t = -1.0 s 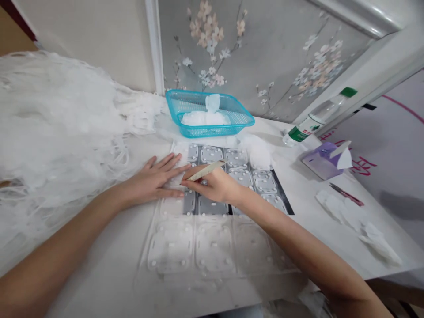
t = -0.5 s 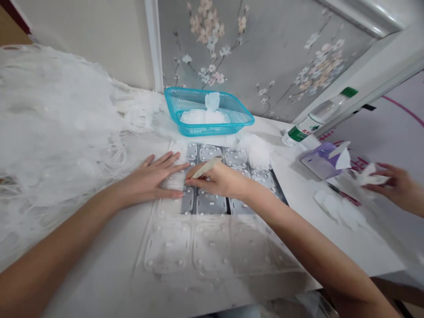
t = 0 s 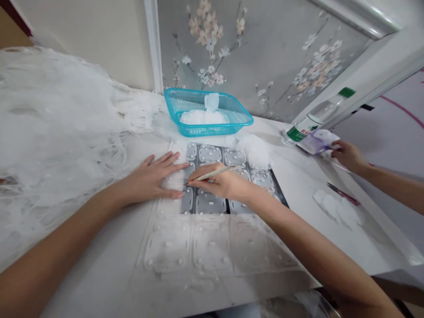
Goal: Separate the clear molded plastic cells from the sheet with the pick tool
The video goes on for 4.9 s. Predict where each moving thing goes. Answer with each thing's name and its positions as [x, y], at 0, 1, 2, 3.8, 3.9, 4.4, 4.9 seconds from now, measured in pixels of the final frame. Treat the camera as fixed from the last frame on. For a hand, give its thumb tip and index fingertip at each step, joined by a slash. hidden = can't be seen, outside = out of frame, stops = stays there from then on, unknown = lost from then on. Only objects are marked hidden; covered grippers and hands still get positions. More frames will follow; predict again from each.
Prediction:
cream pen-shaped pick tool: [212, 174] [197, 165] [187, 159] [338, 219] [340, 218] [331, 213] [332, 208]
right hand: [189, 184]/[191, 188] [178, 179]/[181, 185] [180, 178]/[189, 185] [304, 202]/[301, 210] [298, 201]/[308, 219] [293, 196]/[304, 220] [301, 195]/[310, 219]

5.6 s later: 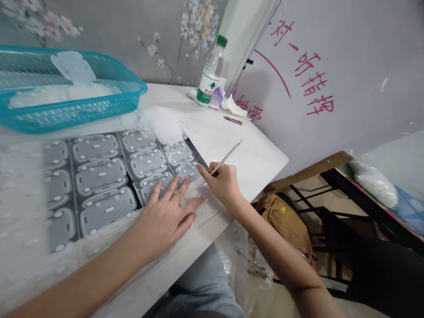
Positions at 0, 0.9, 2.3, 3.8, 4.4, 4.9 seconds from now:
cream pen-shaped pick tool: [223, 162] [195, 173] [195, 174] [180, 137] [193, 135] [187, 109]
clear molded plastic cell sheet: [115, 210] [115, 210] [115, 210] [115, 208] [112, 208] [120, 182]
left hand: [194, 214]/[204, 198] [174, 216]/[175, 177] [174, 216]/[174, 177] [79, 156]/[55, 162] unknown
right hand: [198, 165]/[214, 182] [157, 184]/[178, 201] [163, 183]/[183, 200] [171, 129]/[177, 128] [186, 115]/[195, 122] [178, 100]/[191, 102]

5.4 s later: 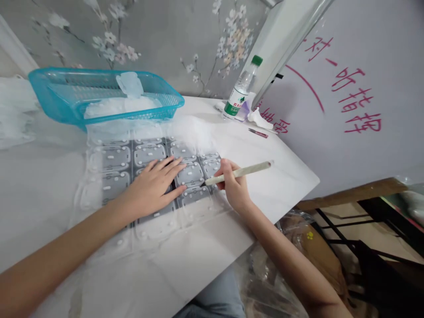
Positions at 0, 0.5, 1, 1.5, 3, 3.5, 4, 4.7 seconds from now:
cream pen-shaped pick tool: [237, 173] [223, 178] [222, 177] [222, 181] [232, 173] [235, 174] [235, 172] [218, 181]
left hand: [187, 187]/[187, 167] [186, 187]/[187, 166] [186, 187]/[187, 166] [186, 187]/[187, 166] [186, 186]/[188, 166] [186, 187]/[187, 166] [187, 186]/[188, 165] [155, 214]/[167, 165]
right hand: [222, 160]/[219, 180] [203, 173]/[208, 185] [203, 173]/[208, 185] [202, 178]/[205, 188] [215, 178]/[214, 179] [218, 176]/[218, 178] [217, 175]/[218, 178] [191, 182]/[203, 186]

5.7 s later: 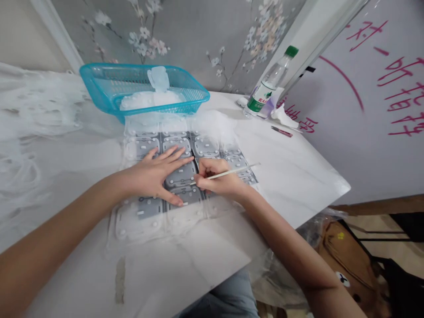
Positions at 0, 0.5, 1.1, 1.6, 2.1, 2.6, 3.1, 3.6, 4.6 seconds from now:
cream pen-shaped pick tool: [225, 174] [225, 170] [213, 170] [232, 166] [258, 173] [276, 199] [278, 200] [271, 204] [275, 195]
right hand: [195, 180]/[205, 180] [196, 177]/[205, 178] [186, 176]/[196, 177] [207, 174]/[215, 174] [224, 176]/[237, 179] [242, 198]/[255, 203] [242, 200]/[254, 204] [238, 205]/[249, 207] [245, 199]/[257, 201]

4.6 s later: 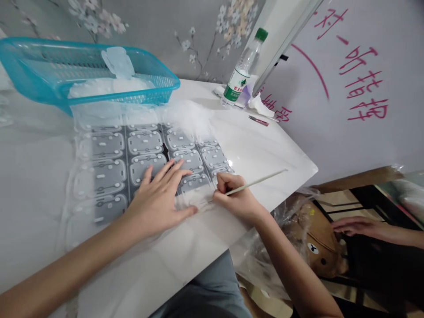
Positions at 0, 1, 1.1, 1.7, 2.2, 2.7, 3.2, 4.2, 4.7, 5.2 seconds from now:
cream pen-shaped pick tool: [245, 186] [250, 155] [234, 145] [218, 134] [212, 124] [236, 140] [266, 159] [258, 158] [254, 160] [237, 165]
clear molded plastic cell sheet: [154, 170] [154, 170] [154, 170] [153, 168] [154, 165] [149, 162] [152, 161] [152, 161] [152, 162] [152, 165]
left hand: [194, 205]/[191, 174] [191, 203]/[190, 176] [191, 203]/[190, 176] [191, 202]/[189, 176] [187, 194]/[187, 167] [187, 195]/[200, 180] [221, 201]/[222, 180] [221, 200]/[223, 180] [221, 203]/[223, 181] [125, 208]/[128, 182]
right hand: [218, 194]/[229, 194] [235, 132]/[238, 143] [219, 127]/[228, 133] [212, 128]/[223, 122] [209, 109]/[216, 110] unknown

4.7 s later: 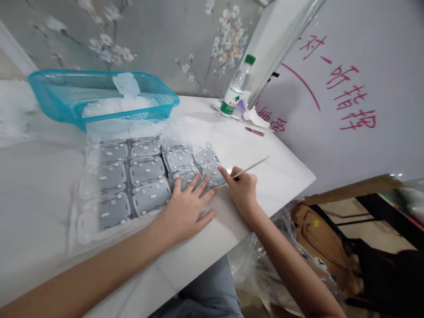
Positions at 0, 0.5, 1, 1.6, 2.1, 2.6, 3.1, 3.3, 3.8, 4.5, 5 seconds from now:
cream pen-shaped pick tool: [246, 170] [229, 175] [169, 190] [191, 187] [184, 189] [191, 195] [186, 181] [189, 180] [183, 188] [192, 188] [188, 183]
left hand: [216, 211]/[218, 190] [126, 215]/[130, 190] [126, 206]/[132, 182] [128, 240]/[151, 218] [129, 240]/[151, 217] [131, 237]/[151, 218] [131, 237]/[149, 219] [132, 235]/[148, 220] [130, 235]/[148, 220] [131, 238]/[148, 220] [99, 226]/[122, 205]
right hand: [219, 169]/[234, 185] [206, 161]/[204, 167] [156, 188]/[161, 184] [163, 181]/[156, 171] [150, 210]/[154, 210] [163, 208]/[163, 211] [159, 204]/[162, 205] [162, 202]/[166, 205] [149, 210]/[150, 211] [162, 206]/[164, 212] [150, 198]/[148, 197]

